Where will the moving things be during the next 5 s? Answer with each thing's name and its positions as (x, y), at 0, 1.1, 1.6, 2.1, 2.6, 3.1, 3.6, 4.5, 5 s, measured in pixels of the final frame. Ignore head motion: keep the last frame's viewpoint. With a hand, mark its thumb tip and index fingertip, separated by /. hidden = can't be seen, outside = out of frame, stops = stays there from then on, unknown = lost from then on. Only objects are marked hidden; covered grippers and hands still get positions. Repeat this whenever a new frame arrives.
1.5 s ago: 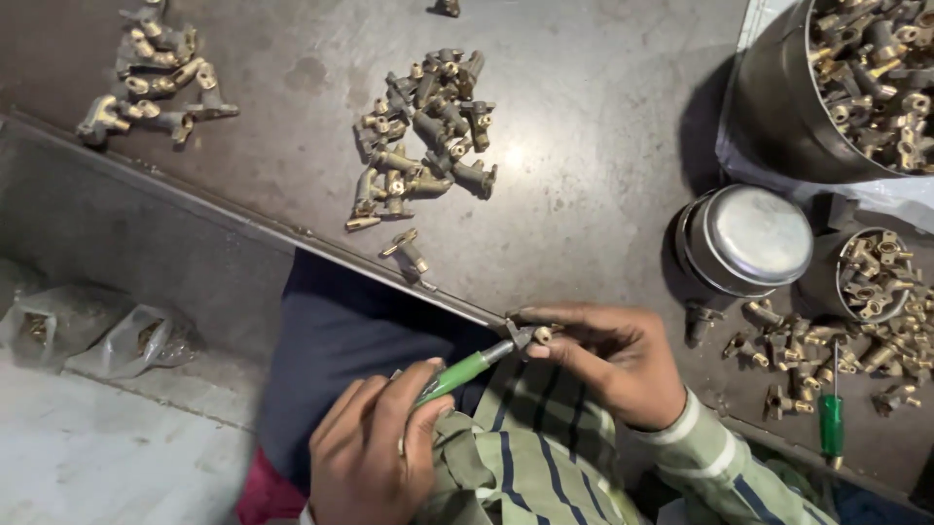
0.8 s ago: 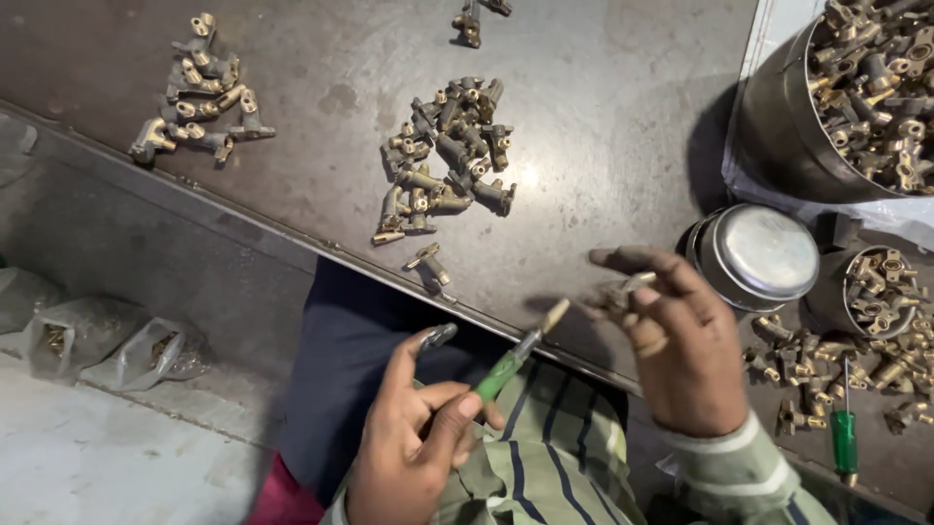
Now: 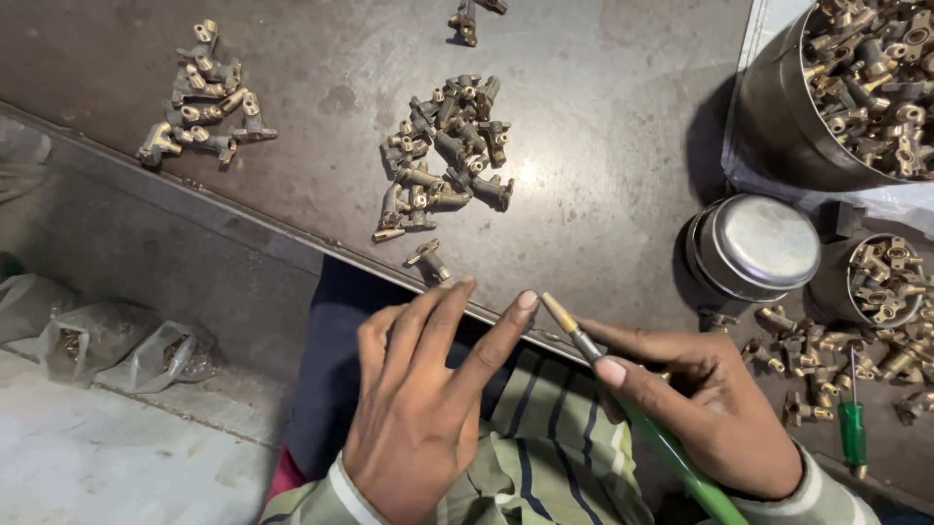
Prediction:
green-handled tool: (657, 435) (521, 315) (517, 333) (502, 343) (527, 341) (519, 345) (518, 338) (433, 327) (308, 349)
brass valve body: (430, 261) (430, 261) (430, 261) (430, 261) (430, 261) (430, 261) (430, 261) (430, 261) (408, 273)
small tapered brass plug: (558, 311) (582, 234) hidden hidden hidden hidden hidden hidden hidden
left hand: (466, 385)/(524, 296) (490, 343)/(470, 304) (489, 338)/(473, 306) (473, 357)/(455, 303) (494, 361)/(473, 307) (511, 358)/(487, 307) (500, 362)/(480, 322) (428, 345)/(389, 287) (306, 371)/(253, 333)
right hand: (609, 372)/(578, 332) (582, 297)/(560, 279) (642, 279)/(612, 244) (638, 278)/(610, 253) (627, 275)/(609, 249) (635, 268)/(616, 256) (673, 262)/(619, 257) (820, 169)/(816, 169) (442, 280)/(445, 258)

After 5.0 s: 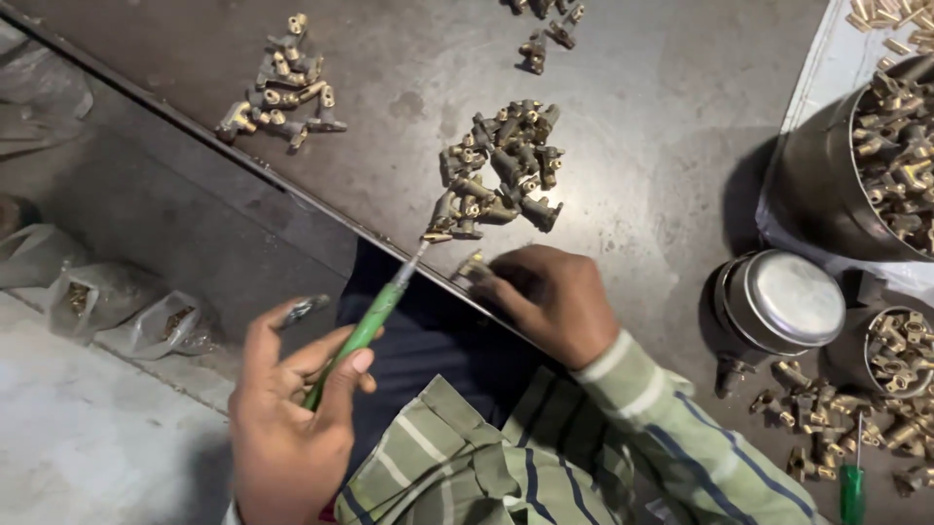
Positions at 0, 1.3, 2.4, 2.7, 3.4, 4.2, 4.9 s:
green-handled tool: (365, 331) (503, 360) (459, 358) (500, 354) (496, 380) (533, 392) (677, 468)
brass valve body: (476, 273) (548, 248) (581, 272) (568, 308) (567, 343) (624, 383) (685, 410)
small tapered brass plug: hidden (606, 304) (537, 296) hidden hidden (595, 317) (586, 345)
left hand: (361, 352)/(317, 309) (481, 381)/(468, 335) (450, 375)/(419, 327) (483, 380)/(480, 322) (484, 394)/(471, 353) (515, 395)/(494, 319) (512, 387)/(582, 312)
right hand: (493, 285)/(497, 265) (613, 314)/(599, 295) (595, 281)/(585, 260) (591, 314)/(577, 292) (580, 357)/(569, 320) (632, 341)/(598, 333) (628, 403)/(607, 368)

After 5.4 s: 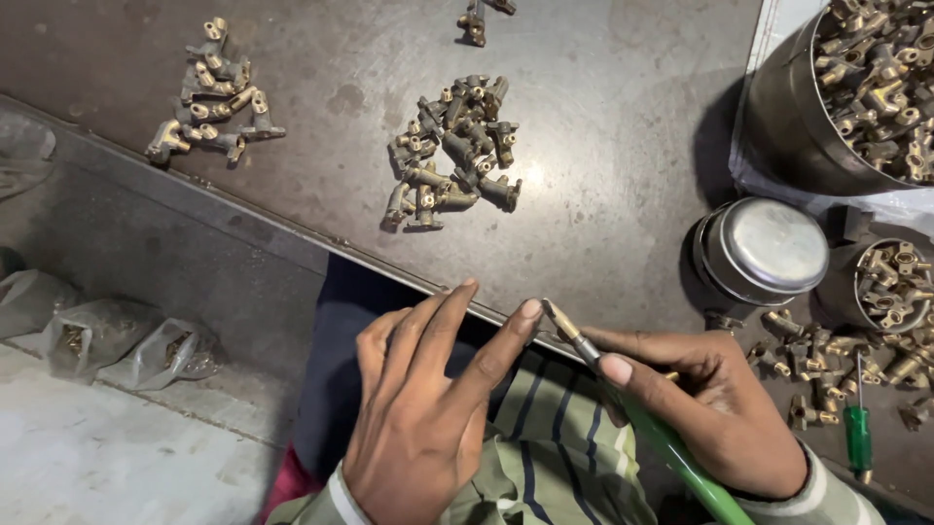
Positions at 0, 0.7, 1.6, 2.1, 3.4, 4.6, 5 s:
green-handled tool: (657, 435) (582, 375) (478, 341) (500, 326) (503, 333) (490, 355) (801, 257)
brass valve body: hidden hidden (589, 273) (581, 267) (597, 277) (596, 293) hidden
small tapered brass plug: (559, 318) (555, 232) hidden hidden hidden hidden hidden
left hand: (476, 386)/(529, 308) (526, 381)/(471, 279) (445, 359)/(430, 313) (469, 361)/(464, 324) (482, 359)/(467, 323) (473, 365)/(450, 307) (749, 298)/(752, 175)
right hand: (612, 368)/(578, 337) (579, 295)/(557, 277) (630, 269)/(587, 243) (603, 276)/(581, 260) (649, 236)/(592, 224) (685, 251)/(630, 220) (681, 278)/(644, 264)

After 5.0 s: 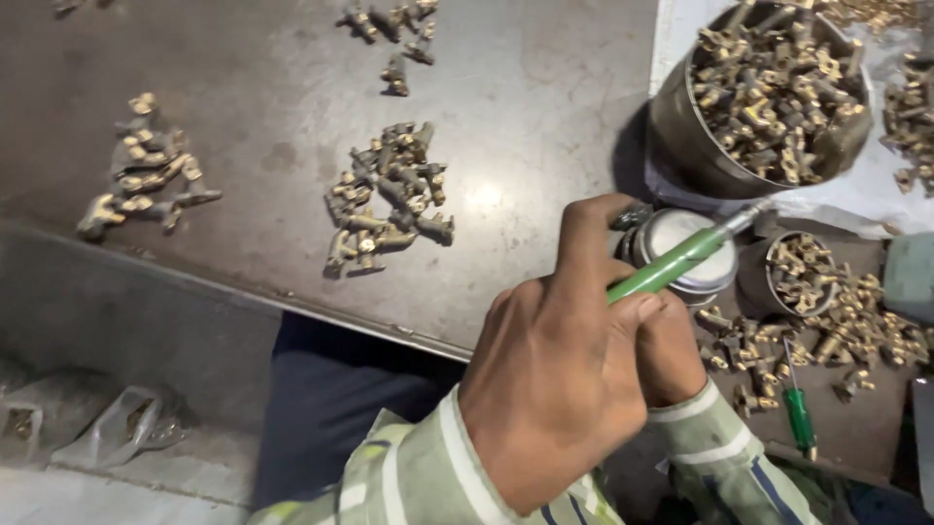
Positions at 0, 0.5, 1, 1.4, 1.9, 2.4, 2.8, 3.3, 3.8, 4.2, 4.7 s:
green-handled tool: (668, 267) (337, 346) (408, 353) (433, 368) (369, 402) (452, 397) (583, 409) (593, 433) (593, 427) (495, 358) (439, 359)
brass valve body: (435, 227) (435, 227) (495, 271) (493, 305) (419, 337) (508, 399) hidden hidden hidden hidden (524, 289)
small tapered brass plug: hidden hidden hidden hidden hidden (497, 296) (498, 301) (494, 330) (501, 330) (501, 232) hidden
left hand: (635, 307)/(619, 199) (341, 365)/(293, 311) (390, 369)/(351, 323) (416, 391)/(403, 323) (359, 419)/(326, 380) (426, 394)/(417, 338) (435, 411)/(403, 316) (399, 372)/(452, 316) (384, 406)/(466, 324) (476, 410)/(414, 318) (385, 394)/(396, 360)
right hand: (610, 287)/(578, 278) (482, 230)/(480, 204) (512, 258)/(506, 259) (487, 312)/(487, 304) (479, 295)/(468, 272) (496, 358)/(464, 339) (548, 358)/(522, 321) (552, 372)/(511, 344) (559, 366)/(513, 338) (511, 303)/(495, 296) (563, 261)/(537, 254)

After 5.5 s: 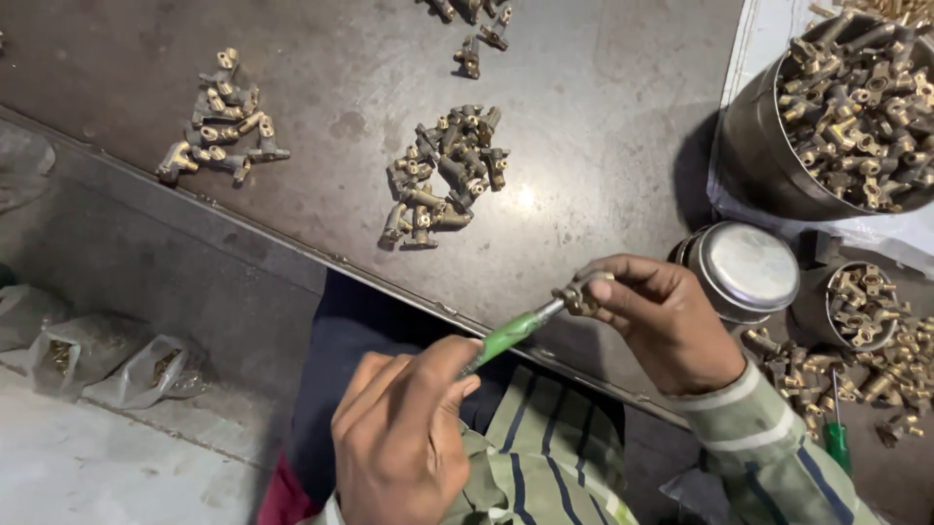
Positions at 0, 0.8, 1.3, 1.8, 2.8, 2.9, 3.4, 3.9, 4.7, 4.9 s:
green-handled tool: (499, 341) (498, 362) (499, 340) (478, 340) (394, 327) (426, 323) (476, 316) (422, 387) (466, 365) (512, 352)
brass valve body: (584, 293) (598, 281) (587, 288) (738, 214) hidden hidden hidden hidden hidden hidden
brass valve body: (496, 168) (496, 168) (496, 168) (496, 168) (533, 199) (547, 222) (552, 251) (471, 309) (564, 354) hidden
small tapered brass plug: hidden hidden hidden hidden hidden hidden hidden hidden (521, 283) (529, 253)
left hand: (469, 373)/(465, 335) (494, 375)/(473, 326) (455, 375)/(463, 333) (482, 359)/(451, 277) (383, 346)/(347, 299) (414, 330)/(383, 285) (463, 346)/(449, 299) (425, 402)/(394, 349) (470, 377)/(424, 307) (517, 385)/(436, 297)
right hand: (603, 289)/(586, 273) (634, 268)/(611, 262) (623, 265)/(588, 272) (772, 220)/(764, 192) (550, 200)/(541, 183) (570, 228)/(560, 206) (579, 259)/(569, 233) (527, 320)/(517, 276) (571, 293)/(546, 282) (531, 328)/(512, 317)

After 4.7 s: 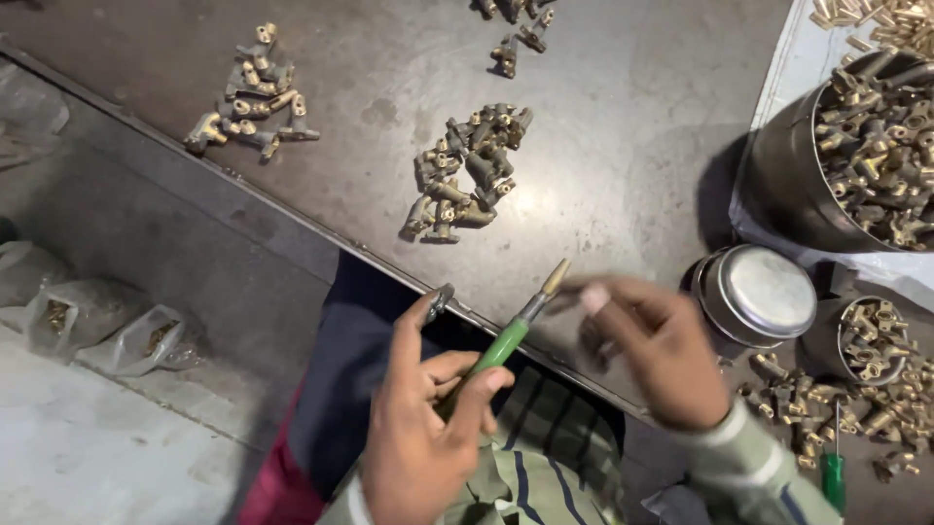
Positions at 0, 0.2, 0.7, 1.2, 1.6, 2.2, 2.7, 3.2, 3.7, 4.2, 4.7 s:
green-handled tool: (493, 356) (540, 346) (667, 434) (676, 435) (659, 429) (648, 415) (473, 322) (508, 341) (524, 330) (525, 345) (522, 356)
brass valve body: (601, 350) hidden hidden hidden hidden hidden (619, 259) (645, 284) (627, 285) (610, 283) (661, 255)
small tapered brass plug: (555, 277) (563, 248) (574, 305) (581, 307) (569, 307) (557, 286) (567, 243) hidden hidden hidden (617, 285)
left hand: (499, 368)/(453, 295) (546, 379)/(469, 285) (528, 362)/(552, 269) (532, 372)/(554, 279) (512, 371)/(559, 286) (496, 367)/(545, 284) (449, 335)/(425, 288) (488, 355)/(476, 291) (481, 355)/(480, 296) (513, 347)/(502, 302) (504, 368)/(493, 320)
right hand: (602, 291)/(575, 279) (558, 324)/(537, 312) (628, 367)/(597, 329) (641, 360)/(596, 327) (618, 361)/(587, 323) (622, 340)/(572, 313) (647, 249)/(609, 230) (653, 292)/(619, 245) (644, 280)/(618, 257) (629, 277)/(613, 258) (675, 249)/(666, 229)

